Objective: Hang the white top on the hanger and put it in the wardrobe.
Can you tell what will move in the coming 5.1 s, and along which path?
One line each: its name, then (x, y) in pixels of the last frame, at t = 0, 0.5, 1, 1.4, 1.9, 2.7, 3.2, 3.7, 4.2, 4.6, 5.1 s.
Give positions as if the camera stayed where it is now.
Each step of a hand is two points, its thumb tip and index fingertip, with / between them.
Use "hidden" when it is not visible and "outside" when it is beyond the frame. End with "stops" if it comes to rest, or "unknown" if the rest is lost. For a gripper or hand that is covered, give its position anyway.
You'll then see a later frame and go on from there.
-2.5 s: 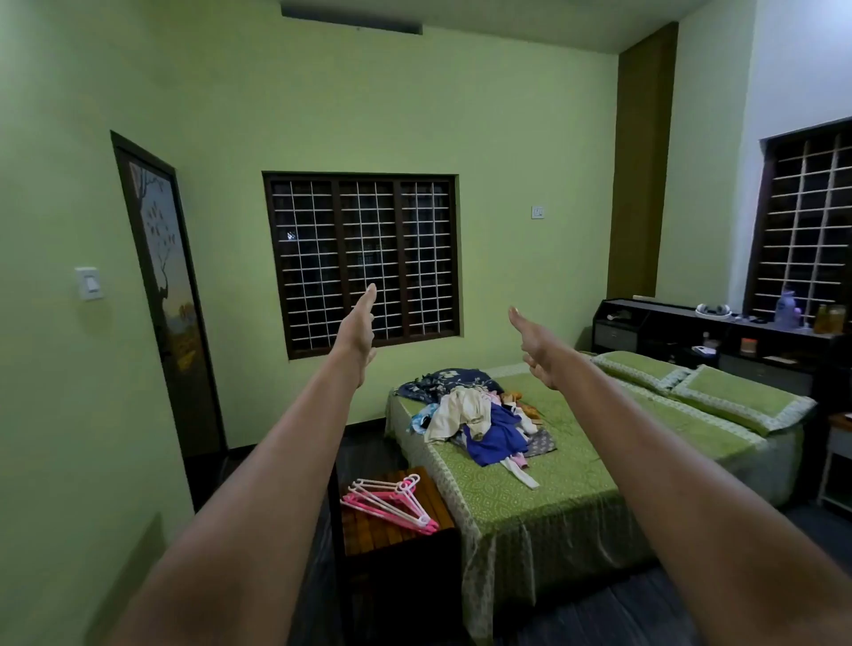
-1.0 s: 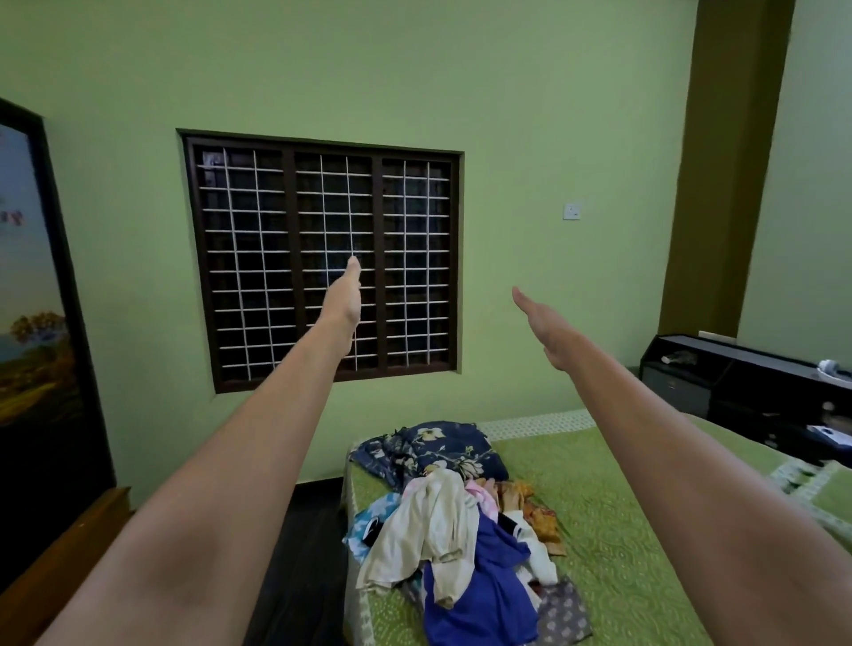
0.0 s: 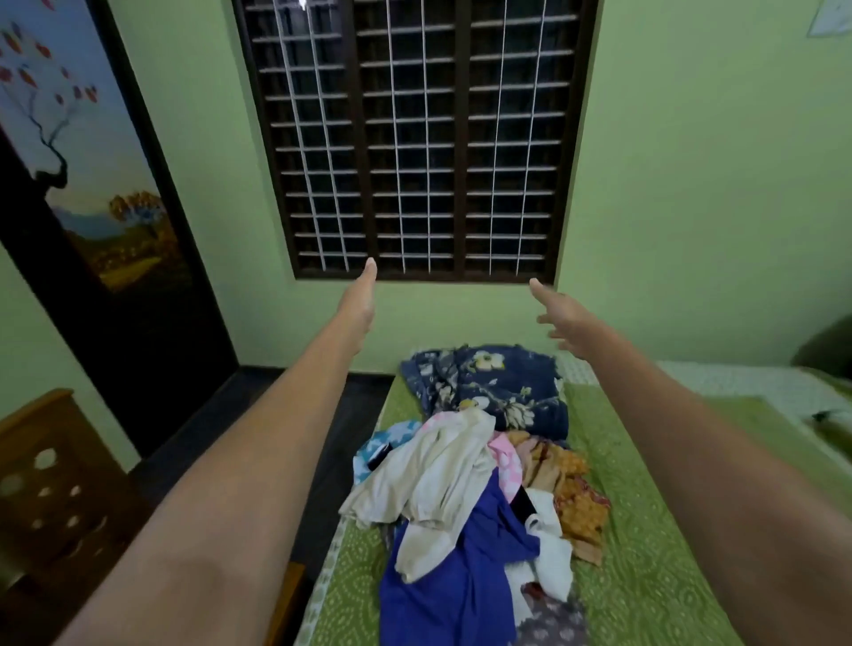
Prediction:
white striped top: (433, 482) (433, 482) (431, 473) (443, 491) (441, 497) (434, 506) (415, 476) (462, 598) outside outside outside
left hand: (372, 265)/(371, 284) (414, 465)/(409, 472) (438, 497)/(429, 495) (431, 507)/(430, 507) (440, 511)/(432, 504) (431, 457)/(429, 452) (426, 369)/(401, 390) (347, 510)/(342, 526) (334, 573)/(320, 588) (405, 468)/(394, 482) (246, 553)/(253, 578)
right hand: (528, 287)/(538, 307) (474, 473)/(479, 478) (445, 476)/(449, 477) (496, 580)/(504, 588) (477, 488)/(501, 504) (449, 485)/(439, 472) (460, 464)/(467, 434) (593, 516)/(581, 506) (633, 578)/(634, 603) (517, 479)/(532, 477) (373, 511)/(389, 514)

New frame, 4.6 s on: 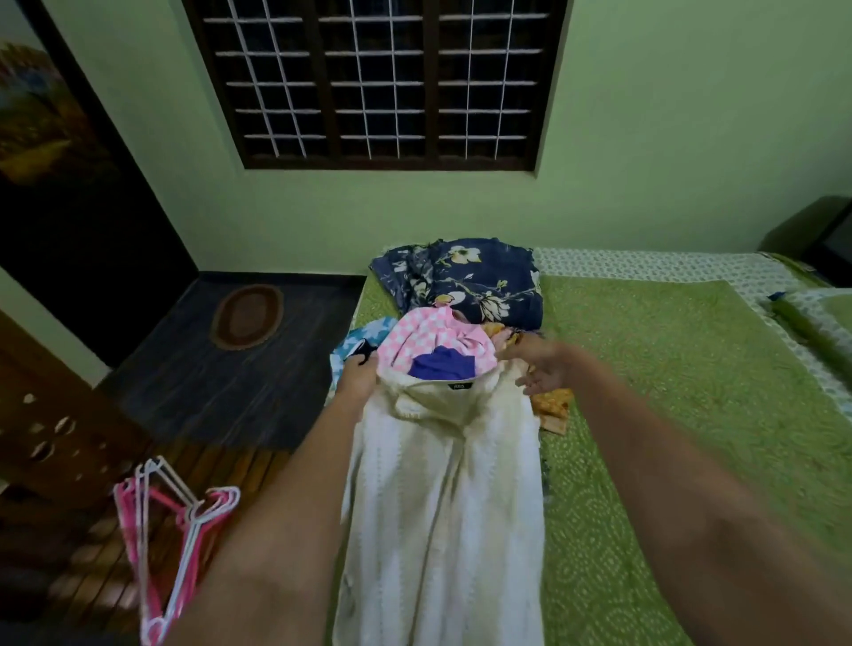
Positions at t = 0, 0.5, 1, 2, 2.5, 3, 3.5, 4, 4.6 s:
white striped top: (446, 506) (433, 515) (433, 515) (433, 515) (467, 558) (456, 555) (455, 537) (472, 520) (485, 549)
white plastic hanger: (170, 539) (170, 539) (170, 539) (291, 458) (525, 453) (490, 449) (469, 409) (522, 383) (600, 471)
left hand: (381, 356)/(370, 372) (224, 443)/(236, 465) (126, 547)/(128, 554) (285, 454)/(289, 472) (465, 452)/(455, 442) (430, 433)/(427, 418) (448, 400)/(443, 393) (489, 373)/(492, 369) (530, 406)/(544, 386)
right hand: (496, 361)/(510, 359) (351, 400)/(368, 402) (224, 488)/(233, 492) (340, 433)/(333, 440) (552, 445)/(542, 453) (515, 433)/(515, 444) (474, 396)/(476, 412) (474, 397)/(490, 403) (618, 612)/(632, 631)

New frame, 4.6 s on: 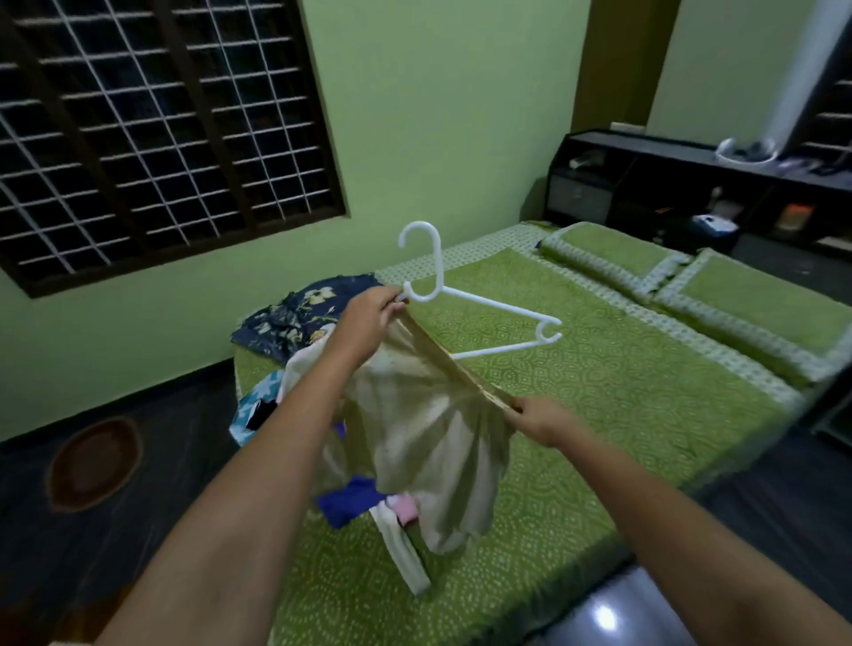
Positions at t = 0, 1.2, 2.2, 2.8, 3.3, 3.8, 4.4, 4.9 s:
white striped top: (423, 433) outside outside outside outside outside outside outside
white plastic hanger: (446, 313) outside outside outside outside outside outside hidden
left hand: (400, 304)/(403, 294) (833, 247)/(845, 227) outside outside outside outside outside unknown
right hand: (503, 407)/(518, 419) outside outside outside unknown

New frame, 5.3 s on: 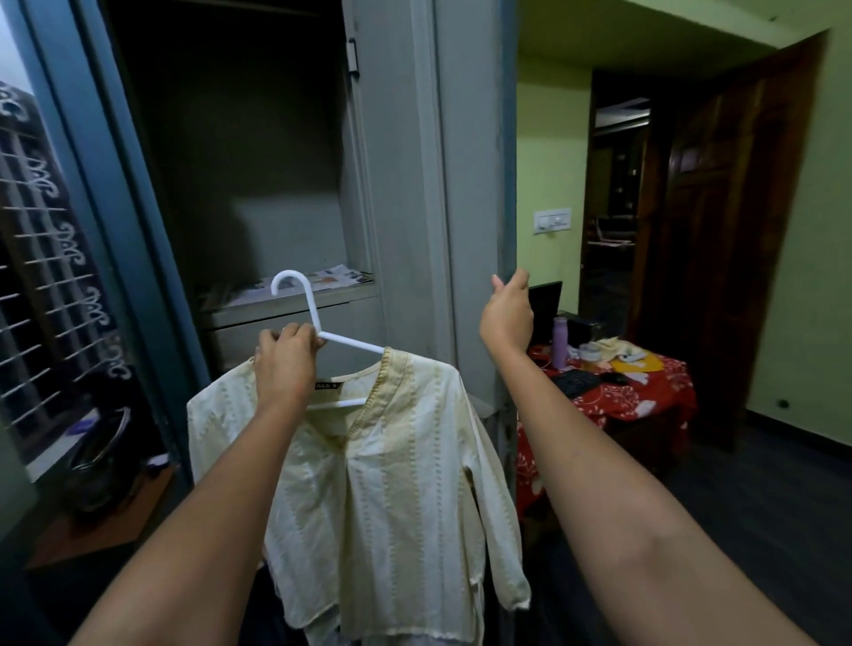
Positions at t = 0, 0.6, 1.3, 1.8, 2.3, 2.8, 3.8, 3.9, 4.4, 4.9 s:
white striped top: (366, 493) (345, 474) (303, 416) (283, 430) (126, 524) outside (281, 217) (286, 210) (295, 233) (319, 221)
white plastic hanger: (324, 353) (319, 331) (276, 302) (223, 338) (31, 396) outside (256, 52) (256, 45) (268, 74) (270, 55)
plain teal wardrobe door: (446, 293) (350, 318) stops
mirrored wardrobe door: (67, 306) (67, 306) outside outside outside outside hidden hidden hidden hidden
left hand: (319, 337)/(311, 344) (314, 314)/(305, 311) (211, 319)/(198, 296) (108, 386)/(111, 358) outside outside (161, 127)/(119, 90) (164, 122)/(121, 84) (175, 123)/(128, 88) (170, 130)/(120, 82)
right hand: (501, 277)/(512, 281) (358, 326)/(370, 335) (317, 294)/(324, 301) (261, 322)/(273, 327) (100, 371)/(119, 375) (39, 378)/(59, 386) (286, 38)/(312, 32) (283, 31)/(311, 29) (292, 51)/(301, 47) (290, 38)/(299, 42)

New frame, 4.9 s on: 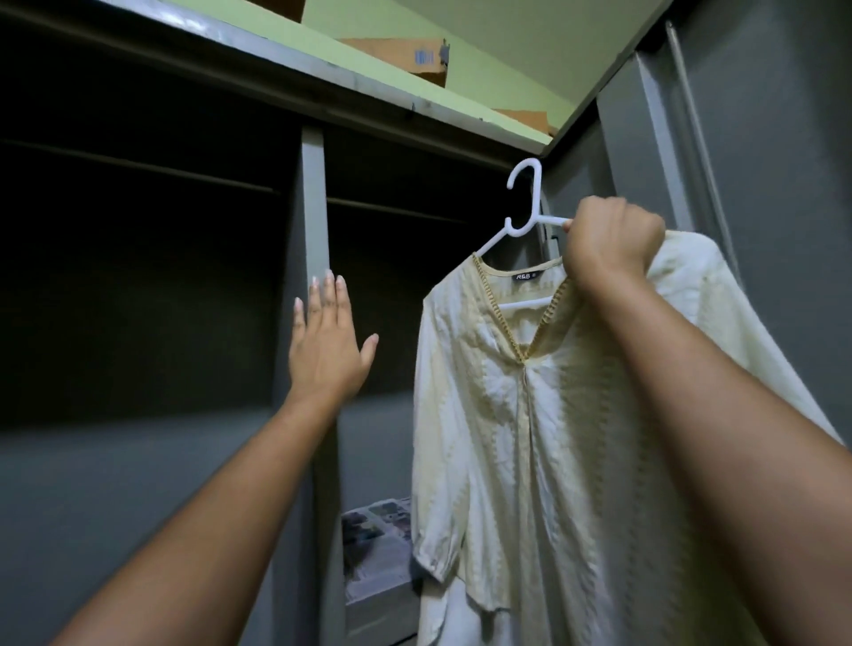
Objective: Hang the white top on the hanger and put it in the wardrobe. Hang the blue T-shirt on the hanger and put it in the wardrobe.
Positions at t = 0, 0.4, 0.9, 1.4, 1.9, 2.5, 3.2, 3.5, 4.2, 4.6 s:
white striped top: (559, 446) (494, 413) (471, 377) (496, 387) (507, 386) (507, 386) (507, 386) hidden hidden hidden
white plastic hanger: (526, 244) (478, 259) (462, 249) (470, 261) (470, 261) (470, 261) hidden hidden hidden hidden
left hand: (374, 326)/(333, 270) (378, 319)/(341, 259) (376, 329)/(346, 270) (376, 330)/(345, 272) (368, 415)/(330, 359) outside unknown
right hand: (586, 222)/(586, 228) (519, 249)/(513, 248) (494, 241)/(492, 240) (480, 326)/(482, 300) (437, 479)/(453, 472) outside unknown

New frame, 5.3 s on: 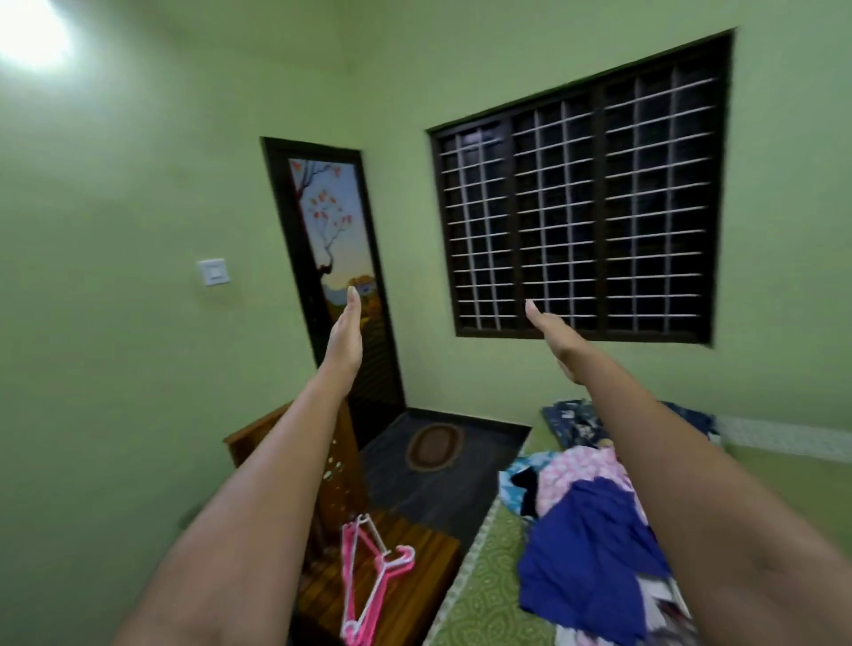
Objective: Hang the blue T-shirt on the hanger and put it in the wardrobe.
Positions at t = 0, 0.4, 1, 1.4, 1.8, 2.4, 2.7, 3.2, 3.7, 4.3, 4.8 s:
blue Cambridge T-shirt: (592, 557) (592, 557) (592, 557) (587, 552) (580, 551) (541, 484) (527, 488) (543, 560) (592, 577) (579, 639) (579, 639)
left hand: (353, 290)/(354, 296) (463, 313)/(470, 316) (569, 422)/(573, 445) (599, 517)/(594, 523) (613, 523)/(595, 497) (555, 380)/(545, 389) (511, 391)/(501, 393) (456, 429)/(445, 439) (534, 419)/(520, 418) (386, 502)/(385, 512) (348, 568)/(349, 566)
right hand: (523, 301)/(540, 314) (634, 332)/(656, 349) (654, 475)/(662, 491) (638, 527)/(648, 526) (611, 511)/(615, 515) (548, 408)/(556, 405) (583, 456)/(585, 454) (599, 441)/(605, 453) (595, 416)/(628, 419) (451, 486)/(460, 493) (407, 549)/(418, 549)

